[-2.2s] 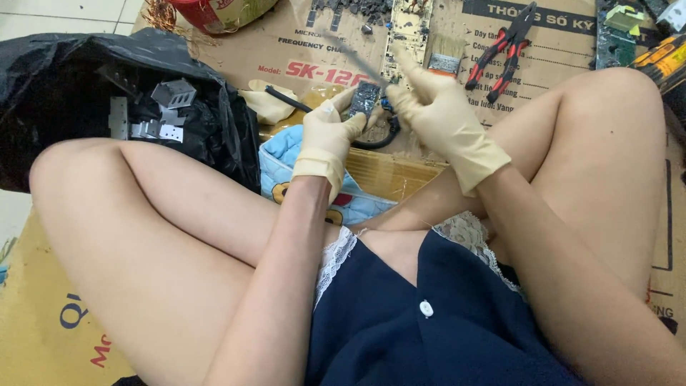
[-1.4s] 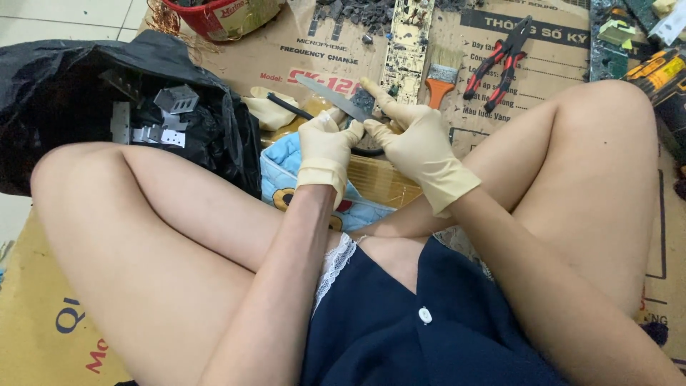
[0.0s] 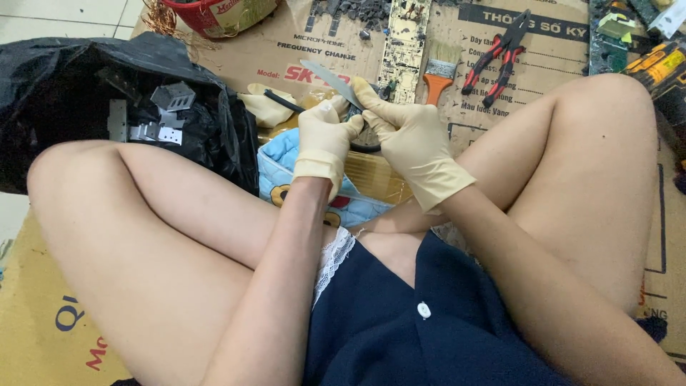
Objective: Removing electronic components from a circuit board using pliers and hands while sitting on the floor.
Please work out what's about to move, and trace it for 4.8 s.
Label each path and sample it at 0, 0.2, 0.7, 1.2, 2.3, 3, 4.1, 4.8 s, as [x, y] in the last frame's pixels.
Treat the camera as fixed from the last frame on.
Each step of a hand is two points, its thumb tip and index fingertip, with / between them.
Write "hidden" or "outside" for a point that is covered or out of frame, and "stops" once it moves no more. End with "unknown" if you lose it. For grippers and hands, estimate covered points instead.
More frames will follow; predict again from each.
small dark green circuit board: [352, 108] [356, 110] [358, 96] [353, 102] [357, 109] [355, 111] [345, 102] [337, 111]
steel knife with yellow handle: [345, 91] [351, 79] [365, 74] [352, 103] [358, 96] [342, 117] [358, 95] [344, 86]
left hand: [358, 124]/[351, 97] [356, 127]/[348, 98] [350, 101]/[353, 85] [349, 101]/[342, 92] [351, 100]/[345, 94] [347, 101]/[337, 98] [342, 99]/[339, 94] [342, 102]/[336, 101]
right hand: [370, 114]/[361, 90] [377, 106]/[369, 83] [387, 90]/[371, 71] [377, 113]/[367, 80] [378, 113]/[371, 90] [367, 132]/[365, 96] [366, 105]/[363, 81] [362, 106]/[365, 88]

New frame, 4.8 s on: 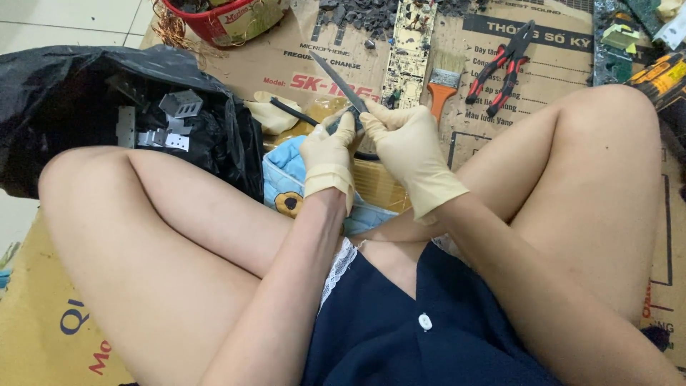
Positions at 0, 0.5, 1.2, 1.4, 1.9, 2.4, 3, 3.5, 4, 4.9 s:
small dark green circuit board: [343, 120] [346, 115] [343, 119] [342, 120] [343, 115] [345, 115] [353, 100] [361, 99] stops
steel knife with yellow handle: [350, 96] [349, 102] [344, 103] [343, 101] [345, 103] [364, 90] [358, 90] [345, 108] [344, 111] [344, 114]
left hand: [348, 111]/[342, 110] [347, 104]/[337, 107] [348, 109]/[336, 113] [339, 107]/[330, 111] [348, 107]/[326, 106] [339, 107]/[328, 107] [347, 112]/[339, 90] [355, 128]/[338, 91] [352, 128]/[332, 105] [352, 136]/[326, 105]
right hand: [368, 116]/[370, 98] [372, 125]/[366, 95] [362, 132]/[361, 103] [366, 125]/[359, 97] [369, 126]/[363, 99] [383, 116]/[376, 95] [385, 116]/[381, 83] [373, 124]/[380, 74] [365, 134]/[376, 90] [360, 134]/[366, 96]

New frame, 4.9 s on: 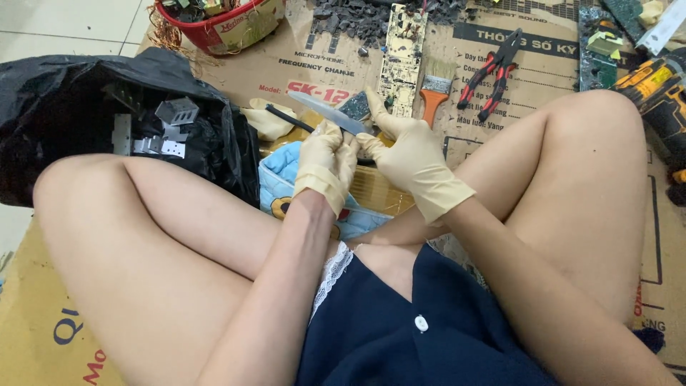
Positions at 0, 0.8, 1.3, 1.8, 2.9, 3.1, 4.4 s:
small dark green circuit board: [355, 107] [355, 104] [358, 104] [347, 116] [359, 114] [359, 116] [363, 119]
steel knife with yellow handle: [339, 118] [340, 111] [342, 110] [342, 110] [355, 111] [354, 114] [387, 77]
left hand: [347, 140]/[321, 110] [343, 129]/[326, 112] [349, 127]/[329, 108] [336, 114]/[332, 107] [364, 124]/[349, 109] [361, 129]/[358, 117] [371, 134]/[371, 116]
right hand: [355, 138]/[360, 100] [358, 136]/[363, 102] [366, 131]/[370, 83] [364, 132]/[359, 106] [374, 130]/[371, 91] [378, 134]/[369, 99] [405, 94]/[403, 66]

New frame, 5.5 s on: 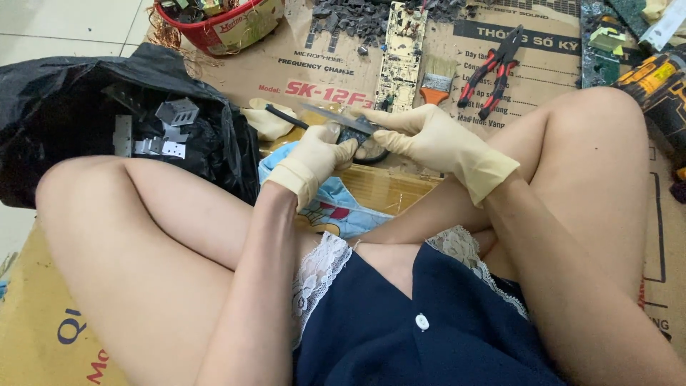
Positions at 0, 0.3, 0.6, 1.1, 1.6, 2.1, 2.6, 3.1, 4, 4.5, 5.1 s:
small dark green circuit board: [356, 132] [356, 136] [350, 136] [357, 123] [351, 128] [351, 133] [360, 130] [358, 129] [344, 124] [342, 116] [345, 117]
steel knife with yellow handle: [353, 123] [348, 128] [341, 124] [356, 109] [345, 113] [346, 119] [376, 106] [353, 110] [340, 102] [373, 73] [336, 123]
left hand: [359, 140]/[357, 136] [362, 146]/[357, 153] [360, 142]/[350, 142] [361, 132]/[359, 123] [357, 133]/[352, 129] [359, 137]/[349, 124] [364, 141]/[355, 123] [363, 137]/[359, 121] [353, 132]/[352, 119] [348, 125]/[346, 118] [351, 136]/[341, 128]
right hand: [379, 136]/[366, 111] [370, 142]/[362, 117] [368, 142]/[361, 114] [377, 114]/[365, 93] [372, 128]/[360, 99] [373, 135]/[364, 105] [386, 109]/[375, 101] [374, 125]/[365, 108] [362, 124]/[357, 101] [390, 98]/[391, 76] [359, 134]/[356, 88]

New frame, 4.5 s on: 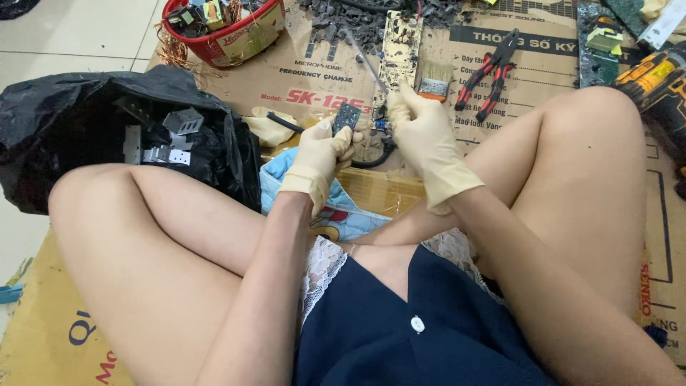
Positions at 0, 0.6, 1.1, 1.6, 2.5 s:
small dark green circuit board: [345, 119] [347, 120] [341, 125] [329, 114] [329, 128]
steel knife with yellow handle: [374, 76] [338, 125] [339, 128] [345, 115] [334, 125]
left hand: [351, 127]/[349, 121] [354, 138]/[344, 131] [349, 142]/[343, 140] [323, 127]/[324, 114] [320, 134]/[313, 122]
right hand: [391, 100]/[392, 79] [361, 136]/[358, 91] [359, 149]/[375, 136] [365, 142]/[368, 144] [360, 148]/[367, 154]

